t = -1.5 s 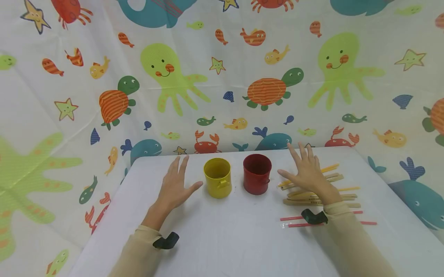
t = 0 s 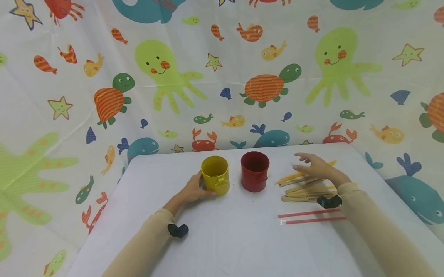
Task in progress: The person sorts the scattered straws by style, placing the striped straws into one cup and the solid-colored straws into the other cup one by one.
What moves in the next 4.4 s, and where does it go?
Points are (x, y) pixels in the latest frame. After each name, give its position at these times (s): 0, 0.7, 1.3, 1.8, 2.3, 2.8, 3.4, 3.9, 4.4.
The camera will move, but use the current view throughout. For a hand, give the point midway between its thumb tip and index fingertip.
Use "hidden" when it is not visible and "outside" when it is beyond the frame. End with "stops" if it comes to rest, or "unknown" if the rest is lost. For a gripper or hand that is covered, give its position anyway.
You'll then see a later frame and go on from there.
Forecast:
yellow straw: (307, 172) (307, 172) (306, 167) (307, 166) (310, 156) (307, 143) (288, 115) (265, 114) (236, 118)
right hand: (291, 162) (299, 168) (299, 168) (297, 169) (301, 156) (298, 140) (284, 117) (260, 111) (230, 117)

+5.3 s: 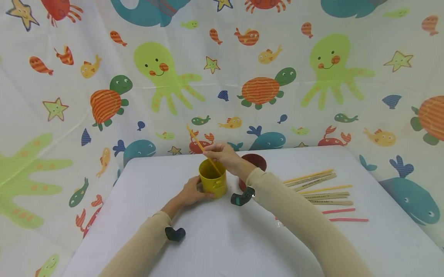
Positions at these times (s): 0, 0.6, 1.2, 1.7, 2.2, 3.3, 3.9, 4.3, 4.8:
yellow straw: (204, 151) (201, 158) (195, 163) stops
yellow straw: (305, 177) (305, 177) (305, 177) (305, 177) (305, 177) (303, 177) (304, 176) (304, 175) (303, 156)
right hand: (199, 152) (197, 159) (219, 144) (255, 143) (283, 161) (290, 178) (290, 178) (291, 176) (294, 154)

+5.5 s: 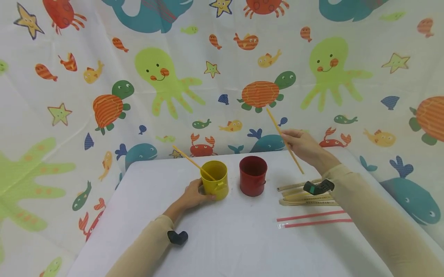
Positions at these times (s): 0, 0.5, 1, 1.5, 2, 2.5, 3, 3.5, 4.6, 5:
yellow straw: (285, 141) (259, 128) (232, 121) (213, 134) (209, 152) (207, 157) (197, 162) stops
right hand: (277, 135) (254, 124) (227, 116) (208, 128) (202, 149) (201, 155) (202, 153) (209, 155) (254, 155) (272, 157)

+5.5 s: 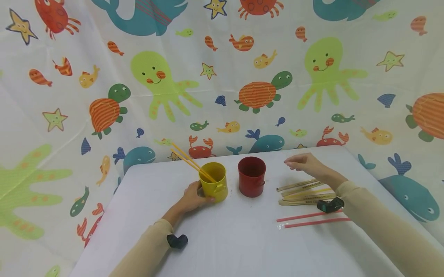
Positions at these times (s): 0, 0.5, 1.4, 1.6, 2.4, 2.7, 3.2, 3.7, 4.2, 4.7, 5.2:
right hand: (283, 164) (290, 169) (293, 183) (292, 184) (293, 185) (293, 185) (292, 185) (293, 185) (292, 185) (297, 189) (299, 195)

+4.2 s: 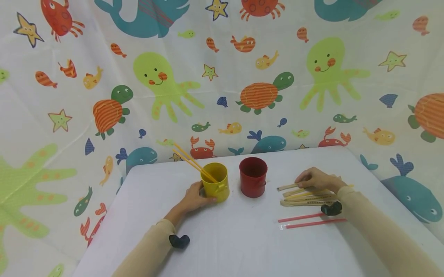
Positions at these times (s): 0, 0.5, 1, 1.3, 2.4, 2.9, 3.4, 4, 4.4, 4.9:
yellow straw: (319, 192) (319, 192) (318, 192) (315, 190) (289, 150) (269, 131) (253, 126) (225, 125) (210, 142) (207, 156)
right hand: (294, 185) (299, 190) (300, 195) (300, 191) (282, 142) (264, 125) (249, 115) (220, 114) (202, 133) (200, 148)

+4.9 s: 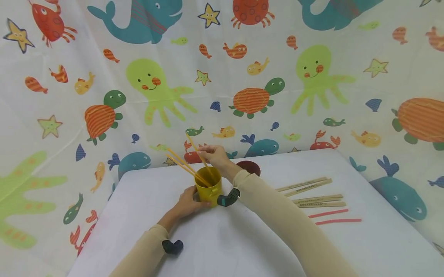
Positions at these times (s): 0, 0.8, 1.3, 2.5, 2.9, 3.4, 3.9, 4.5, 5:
red straw: (311, 216) (311, 216) (311, 216) (311, 216) (311, 216) (311, 216) (308, 211) (298, 195) (284, 183)
right hand: (194, 151) (196, 151) (209, 148) (267, 185) (289, 208) (298, 219) (297, 213) (288, 196) (278, 182)

